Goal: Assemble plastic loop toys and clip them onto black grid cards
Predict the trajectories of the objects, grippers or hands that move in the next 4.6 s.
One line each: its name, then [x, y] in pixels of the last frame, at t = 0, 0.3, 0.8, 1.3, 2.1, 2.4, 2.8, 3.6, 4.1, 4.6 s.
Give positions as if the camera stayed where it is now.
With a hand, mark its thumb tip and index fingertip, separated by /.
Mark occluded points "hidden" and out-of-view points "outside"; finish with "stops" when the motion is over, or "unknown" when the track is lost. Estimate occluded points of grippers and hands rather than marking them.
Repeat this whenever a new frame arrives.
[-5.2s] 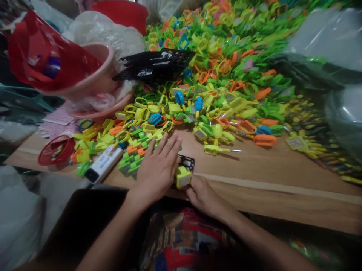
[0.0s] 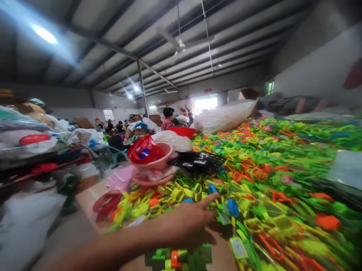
black grid card with toys: [178, 257] [178, 257] [178, 266] [189, 257] [194, 256] [200, 255] [198, 258] [195, 252] [195, 255] [199, 257]
yellow loop toy: hidden hidden hidden hidden hidden hidden [240, 264] outside hidden hidden
left hand: [215, 246]/[218, 229] [189, 249]/[203, 232] outside/[219, 267] outside/[217, 251] outside/[226, 253] outside/[226, 251] outside/[224, 250] outside/[227, 250] outside/[230, 256] outside/[228, 247]

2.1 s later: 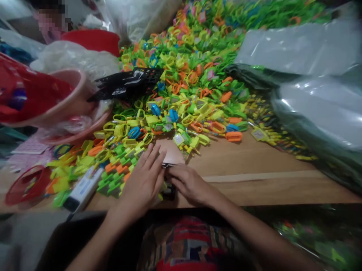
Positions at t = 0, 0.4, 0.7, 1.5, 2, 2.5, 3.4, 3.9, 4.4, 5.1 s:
black grid card with toys: [139, 172] [143, 169] [142, 171] [138, 169] [139, 171] [142, 171] [138, 171] [143, 170] [141, 166] [136, 165]
yellow loop toy: hidden hidden [177, 151] [173, 167] hidden hidden hidden hidden hidden hidden
yellow loop toy: hidden hidden hidden hidden [174, 159] [174, 158] [175, 157] [176, 149] [174, 155] [173, 164]
left hand: [165, 169]/[168, 151] [165, 170]/[167, 150] [160, 170]/[166, 150] [158, 173]/[167, 149] [170, 169]/[171, 150] [160, 168]/[168, 147] [169, 164]/[170, 153] [165, 164]/[170, 147] [165, 164]/[169, 143] [167, 166]/[172, 153]
right hand: [175, 174]/[167, 176] [195, 155]/[198, 155] [206, 154]/[207, 147] [178, 181]/[171, 180] [186, 169]/[175, 169] [182, 174]/[182, 171] [183, 161]/[176, 160] [179, 164]/[174, 164] [174, 164]/[165, 163] [176, 171]/[168, 173]

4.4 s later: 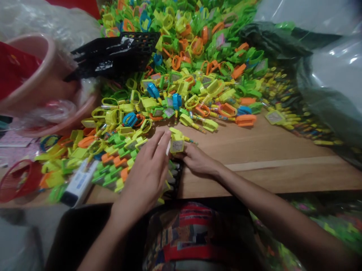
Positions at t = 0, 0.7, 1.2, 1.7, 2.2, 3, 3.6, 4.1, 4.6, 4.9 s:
yellow loop toy: [177, 146] [175, 156] hidden hidden hidden hidden hidden hidden hidden hidden
yellow loop toy: [176, 133] [176, 133] [176, 133] [187, 163] hidden hidden hidden hidden hidden hidden
yellow loop toy: [186, 120] [186, 120] [186, 120] [186, 120] [186, 120] [193, 147] hidden hidden hidden hidden
green loop toy: [169, 113] [169, 113] [169, 113] [169, 113] [169, 113] [169, 113] [169, 113] [169, 113] [184, 138] [180, 157]
left hand: [167, 158]/[172, 133] [170, 160]/[174, 144] [173, 150]/[173, 134] [174, 159]/[175, 139] [188, 176]/[181, 145] [172, 163]/[177, 142] [184, 164]/[180, 139] [179, 162]/[179, 142] [176, 163]/[178, 140] [176, 162]/[178, 138]
right hand: [176, 155]/[166, 154] [179, 163]/[170, 165] [187, 141]/[183, 138] [184, 176]/[179, 176] [187, 186]/[175, 189] [189, 162]/[184, 162] [186, 182]/[173, 181] [199, 136]/[200, 132] [193, 154]/[189, 154] [186, 168]/[176, 167]

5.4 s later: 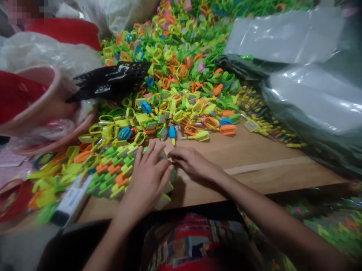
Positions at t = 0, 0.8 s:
blue loop toy: [173, 132] [176, 155]
left hand: [172, 165]/[171, 166] [169, 165]/[171, 144]
right hand: [176, 159]/[169, 161] [180, 168]/[171, 167]

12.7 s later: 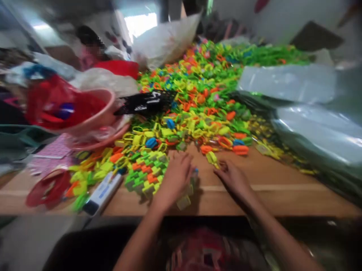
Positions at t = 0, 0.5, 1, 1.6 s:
yellow loop toy: [212, 158] [212, 160] [201, 157] [195, 168]
left hand: [195, 165]/[195, 158] [200, 168]/[199, 170] [198, 167]/[205, 149] [196, 166]/[199, 161]
right hand: [217, 170]/[218, 164] [207, 173]/[204, 171] [195, 169]/[190, 165] [197, 179]/[189, 179]

